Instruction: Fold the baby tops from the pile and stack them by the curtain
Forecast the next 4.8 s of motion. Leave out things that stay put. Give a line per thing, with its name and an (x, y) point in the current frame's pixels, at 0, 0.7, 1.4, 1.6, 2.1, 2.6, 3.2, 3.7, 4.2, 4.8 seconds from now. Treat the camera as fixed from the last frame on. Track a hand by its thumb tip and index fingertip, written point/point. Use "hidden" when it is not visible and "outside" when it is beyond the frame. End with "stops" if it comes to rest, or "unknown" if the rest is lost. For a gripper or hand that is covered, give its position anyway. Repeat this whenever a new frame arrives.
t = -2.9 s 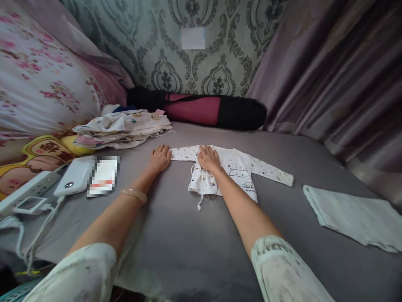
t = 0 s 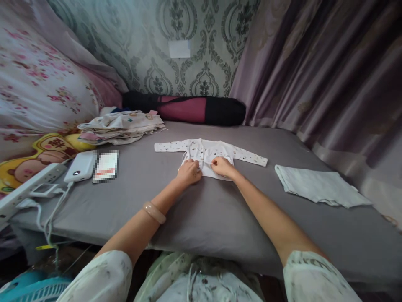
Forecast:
left hand: (200, 171)/(198, 168) (195, 173)/(197, 172) (208, 168)/(207, 170) (209, 173)/(210, 173) (214, 175)/(209, 175) (185, 165)/(183, 165) (183, 168)/(187, 163) (195, 168)/(194, 160) (197, 167)/(197, 162) (198, 170)/(202, 167)
right hand: (212, 165)/(211, 167) (211, 157)/(211, 159) (210, 156)/(211, 158) (209, 160)/(209, 162) (207, 155)/(209, 159) (204, 149)/(206, 147) (208, 145)/(208, 145) (191, 145)/(194, 139) (206, 142)/(204, 141) (208, 168)/(206, 168)

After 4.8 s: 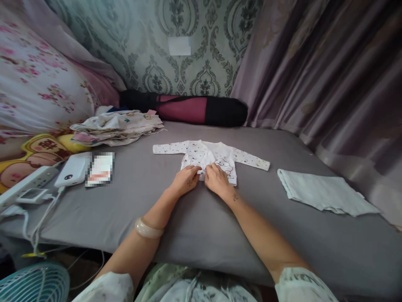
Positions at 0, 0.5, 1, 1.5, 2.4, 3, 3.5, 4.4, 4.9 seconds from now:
left hand: (197, 175)/(201, 171) (200, 173)/(205, 169) (198, 174)/(202, 173) (208, 156)/(204, 155) (212, 163)/(211, 157) (216, 174)/(212, 161) (217, 173)/(209, 161) (207, 168)/(196, 159) (191, 157)/(187, 154)
right hand: (208, 173)/(206, 172) (205, 172)/(203, 174) (217, 167)/(225, 160) (216, 166)/(223, 159) (218, 165)/(221, 159) (214, 150)/(219, 146) (215, 147)/(220, 143) (199, 145)/(198, 140) (231, 151)/(232, 148)

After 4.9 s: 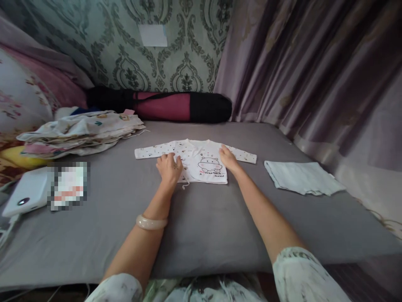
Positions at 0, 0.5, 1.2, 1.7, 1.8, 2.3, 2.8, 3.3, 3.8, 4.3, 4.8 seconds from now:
left hand: (179, 158)/(175, 156) (170, 158)/(167, 162) (170, 158)/(169, 161) (160, 153)/(158, 153) (156, 152)/(154, 152) (191, 154)/(191, 147) (194, 168)/(189, 158) (197, 169)/(192, 158) (197, 172)/(191, 160) (213, 156)/(215, 152) (226, 156)/(224, 148)
right hand: (219, 148)/(221, 145) (208, 163)/(214, 155) (208, 163)/(214, 155) (208, 163)/(213, 155) (207, 163)/(213, 155) (208, 162)/(213, 154) (201, 169)/(200, 159) (209, 164)/(211, 155) (215, 164)/(213, 156) (251, 154)/(251, 154) (254, 151)/(254, 151)

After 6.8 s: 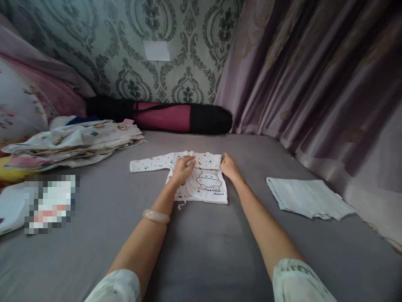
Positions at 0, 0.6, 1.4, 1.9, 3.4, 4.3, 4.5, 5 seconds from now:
left hand: (194, 162)/(196, 158) (192, 165)/(193, 163) (196, 168)/(196, 162) (189, 166)/(192, 160) (138, 163)/(132, 164) (142, 143)/(140, 144) (152, 142)/(150, 143) (178, 144)/(177, 146)
right hand: (224, 159)/(223, 153) (212, 164)/(217, 157) (207, 162)/(213, 156) (195, 161)/(197, 155) (175, 160)/(174, 157) (169, 167)/(170, 155) (171, 163)/(172, 153) (203, 158)/(201, 156)

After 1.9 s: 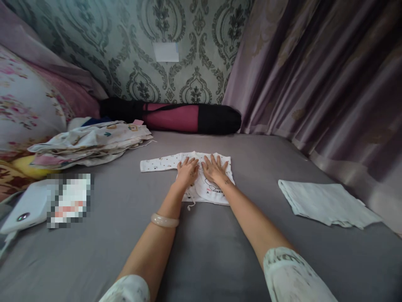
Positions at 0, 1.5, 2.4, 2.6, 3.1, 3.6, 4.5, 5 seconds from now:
left hand: (197, 167)/(200, 160) (148, 164)/(142, 164) (152, 144)/(150, 145) (162, 143)/(159, 144) (186, 144)/(185, 147) (175, 144)/(178, 144) (188, 161)/(190, 154) (198, 164)/(195, 157)
right hand: (203, 162)/(205, 156) (183, 161)/(182, 157) (177, 167)/(178, 155) (179, 163)/(180, 154) (211, 158)/(210, 157) (208, 160)/(208, 156) (215, 168)/(216, 151) (200, 167)/(199, 159)

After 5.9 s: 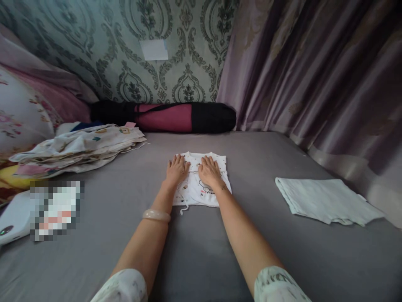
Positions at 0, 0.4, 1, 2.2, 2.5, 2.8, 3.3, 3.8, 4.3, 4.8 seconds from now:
white patterned baby top: (202, 178) (202, 178) (202, 178) (202, 178) (202, 178) (200, 178) (200, 177) (200, 176) (201, 166) (203, 163)
left hand: (189, 163)/(185, 156) (190, 163)/(183, 157) (189, 163)/(185, 156) (186, 205)/(186, 191) (175, 208)/(176, 204) (169, 207)/(176, 208) (169, 199)/(176, 195) (173, 194)/(181, 191) (176, 168)/(181, 163) (181, 157)/(183, 154)
right hand: (201, 165)/(203, 158) (210, 161)/(219, 157) (210, 160)/(215, 155) (215, 203)/(210, 198) (223, 212)/(216, 207) (228, 208)/(217, 210) (234, 206)/(217, 200) (229, 200)/(219, 198) (227, 170)/(220, 164) (225, 158)/(220, 155)

